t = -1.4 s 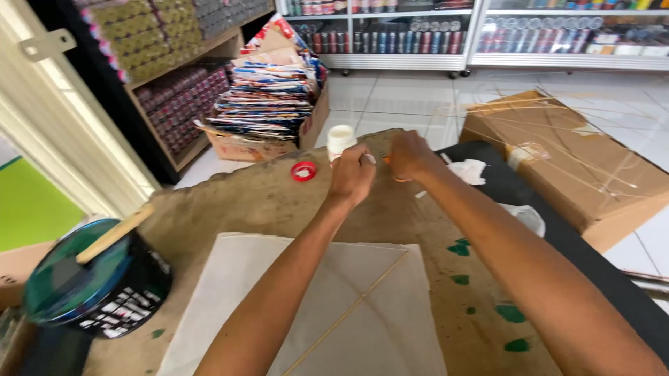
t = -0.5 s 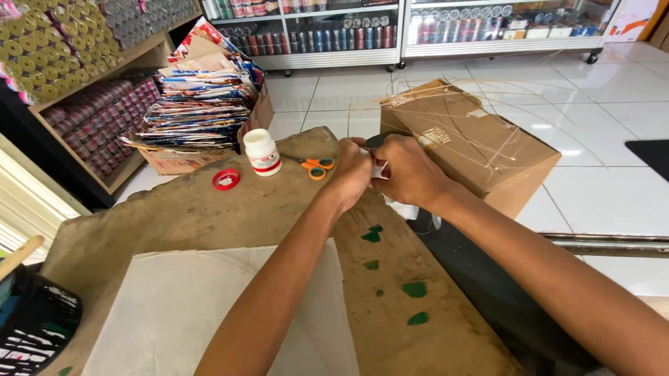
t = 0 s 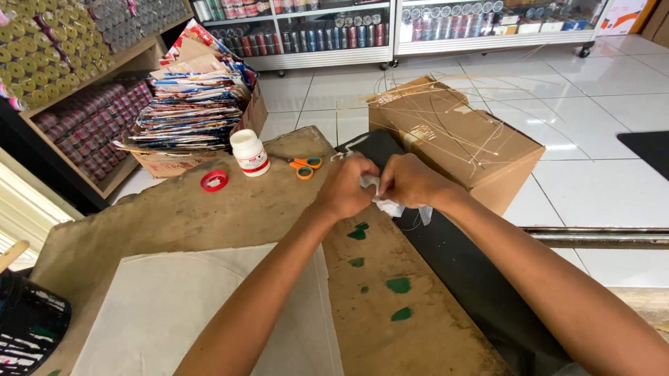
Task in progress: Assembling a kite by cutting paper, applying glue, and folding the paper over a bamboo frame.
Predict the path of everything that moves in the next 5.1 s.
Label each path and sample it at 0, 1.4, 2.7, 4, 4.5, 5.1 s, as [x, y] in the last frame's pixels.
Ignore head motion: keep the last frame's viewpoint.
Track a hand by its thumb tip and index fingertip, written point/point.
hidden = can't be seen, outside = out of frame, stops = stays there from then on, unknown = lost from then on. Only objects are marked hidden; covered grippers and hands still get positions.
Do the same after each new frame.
white paper kite with bamboo frame: [214, 319] [217, 349] [236, 326] [259, 341] [260, 334] [255, 335]
crumpled white rag: [383, 196] [364, 184] stops
left hand: [375, 187]/[380, 177] [274, 248]/[282, 242] [137, 254]/[157, 242] [93, 329]/[106, 306] [96, 321]/[99, 306] [88, 322]/[96, 309]
right hand: [381, 196]/[378, 199] [307, 253]/[307, 239] [306, 204]/[303, 183] [125, 305]/[112, 289] [108, 313]/[95, 301] [98, 317]/[91, 300]

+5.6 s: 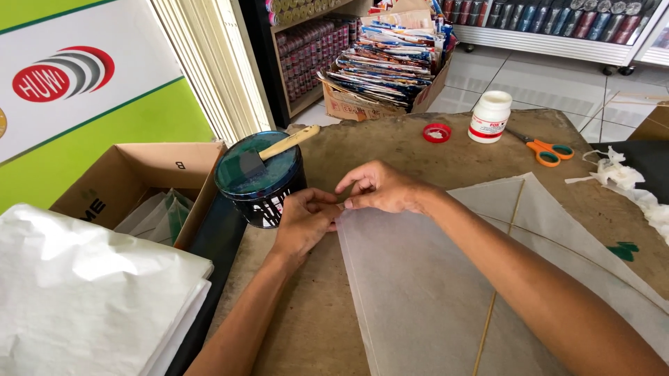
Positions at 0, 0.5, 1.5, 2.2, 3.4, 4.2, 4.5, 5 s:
white paper kite with bamboo frame: [491, 287] [491, 285] [492, 286] [484, 305] [469, 280] [473, 293] [472, 299] [461, 291]
left hand: [341, 209]/[341, 200] [338, 209]/[338, 201] [337, 213]/[337, 203] [336, 220]/[335, 212] [352, 227]/[353, 226] [371, 253]/[366, 255] [377, 250]/[376, 251] [398, 217]/[394, 220]
right hand: [345, 206]/[334, 191] [346, 208]/[333, 194] [355, 210]/[343, 194] [478, 184]/[475, 171] [463, 168]/[456, 170] [462, 181]/[455, 168] [524, 182]/[523, 174] [552, 197]/[550, 188]

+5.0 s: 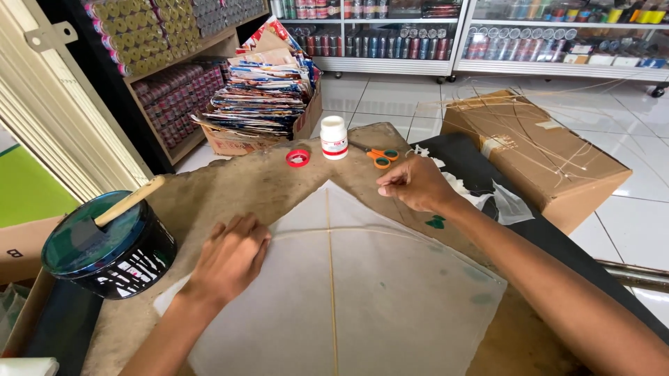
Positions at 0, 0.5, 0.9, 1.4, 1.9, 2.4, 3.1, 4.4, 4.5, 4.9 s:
white paper kite with bamboo frame: [332, 292] [342, 281] [343, 276] [341, 273] stops
left hand: [263, 242]/[261, 246] [352, 224]/[355, 220] [377, 221]/[376, 227] [383, 221]/[377, 231] [382, 219]/[377, 231] [386, 221]/[374, 202] [397, 232]/[377, 190] [400, 222]/[378, 189] [402, 221]/[379, 188] [406, 219]/[382, 188]
right hand: [381, 193]/[379, 185] [392, 197]/[385, 196] [398, 198]/[388, 198] [404, 196]/[396, 188] [408, 194]/[401, 190] [403, 202]/[401, 191] [398, 222]/[395, 201] [415, 194]/[408, 183] [418, 192]/[410, 182] [419, 187]/[403, 180]

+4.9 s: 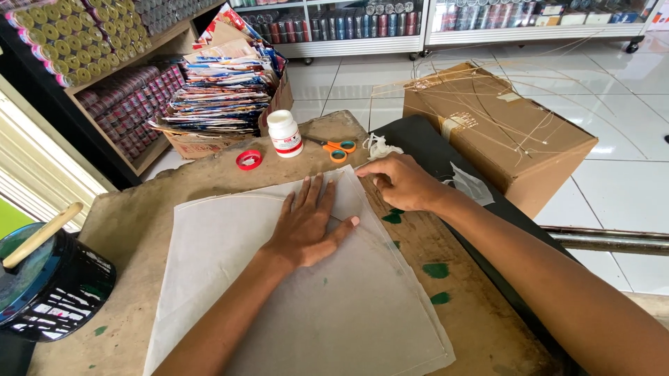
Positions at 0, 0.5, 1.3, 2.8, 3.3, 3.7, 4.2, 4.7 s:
white paper kite with bamboo frame: [293, 282] [293, 282] [305, 279] [292, 262] stops
white glue jar with red label: [284, 134] [284, 134] [284, 134] [285, 130] [275, 136] [304, 151] [319, 154] [316, 153]
left hand: [356, 219]/[333, 185] [368, 234]/[337, 187] [379, 230]/[356, 188] [303, 138]/[269, 115] [291, 151]/[266, 123] [311, 171]/[298, 140] [323, 174]/[315, 142] [322, 174]/[311, 140]
right hand: [374, 180]/[356, 174] [377, 184]/[352, 165] [383, 184]/[362, 177] [337, 188]/[328, 178] [285, 144]/[285, 122] [319, 182]/[312, 158] [328, 180]/[327, 156] [326, 179]/[324, 155]

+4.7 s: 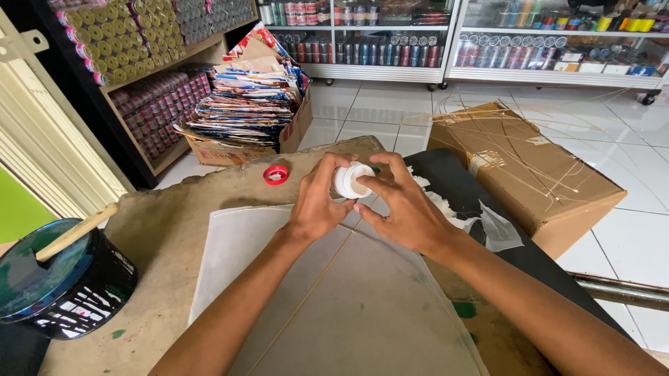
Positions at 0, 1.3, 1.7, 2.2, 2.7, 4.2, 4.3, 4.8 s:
white paper kite with bamboo frame: [311, 292] [311, 292] [311, 292] [311, 292] [321, 281] [318, 278] [318, 280] [315, 284]
white glue jar with red label: [352, 181] [348, 174] [326, 163] stops
left hand: [354, 201]/[349, 168] [357, 191]/[338, 160] [343, 170]/[305, 145] [349, 173]/[310, 146] [372, 203]/[382, 200] [371, 208]/[384, 205] stops
right hand: [359, 207]/[360, 184] [371, 205]/[366, 163] [396, 208]/[389, 175] [396, 212]/[388, 188] [397, 213]/[390, 194] [406, 208]/[389, 185] [401, 215]/[388, 194] [399, 211]/[391, 195]

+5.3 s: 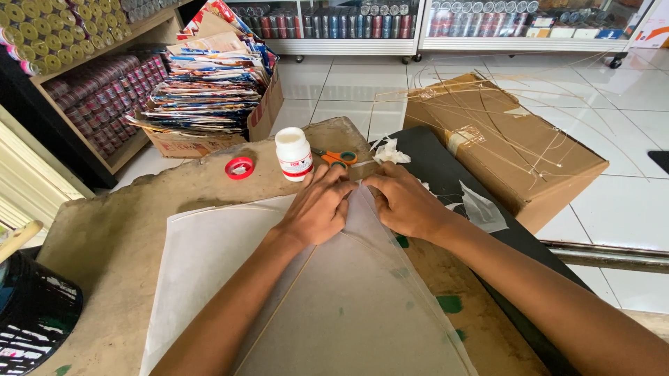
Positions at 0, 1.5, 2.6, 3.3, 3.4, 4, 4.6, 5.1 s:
right hand: [376, 197]/[364, 183] [385, 201]/[364, 189] [414, 231]/[392, 235] [383, 199]/[365, 181] [383, 198]/[365, 181] [384, 200]/[365, 177] [382, 204]/[362, 181] [383, 205]/[359, 188]

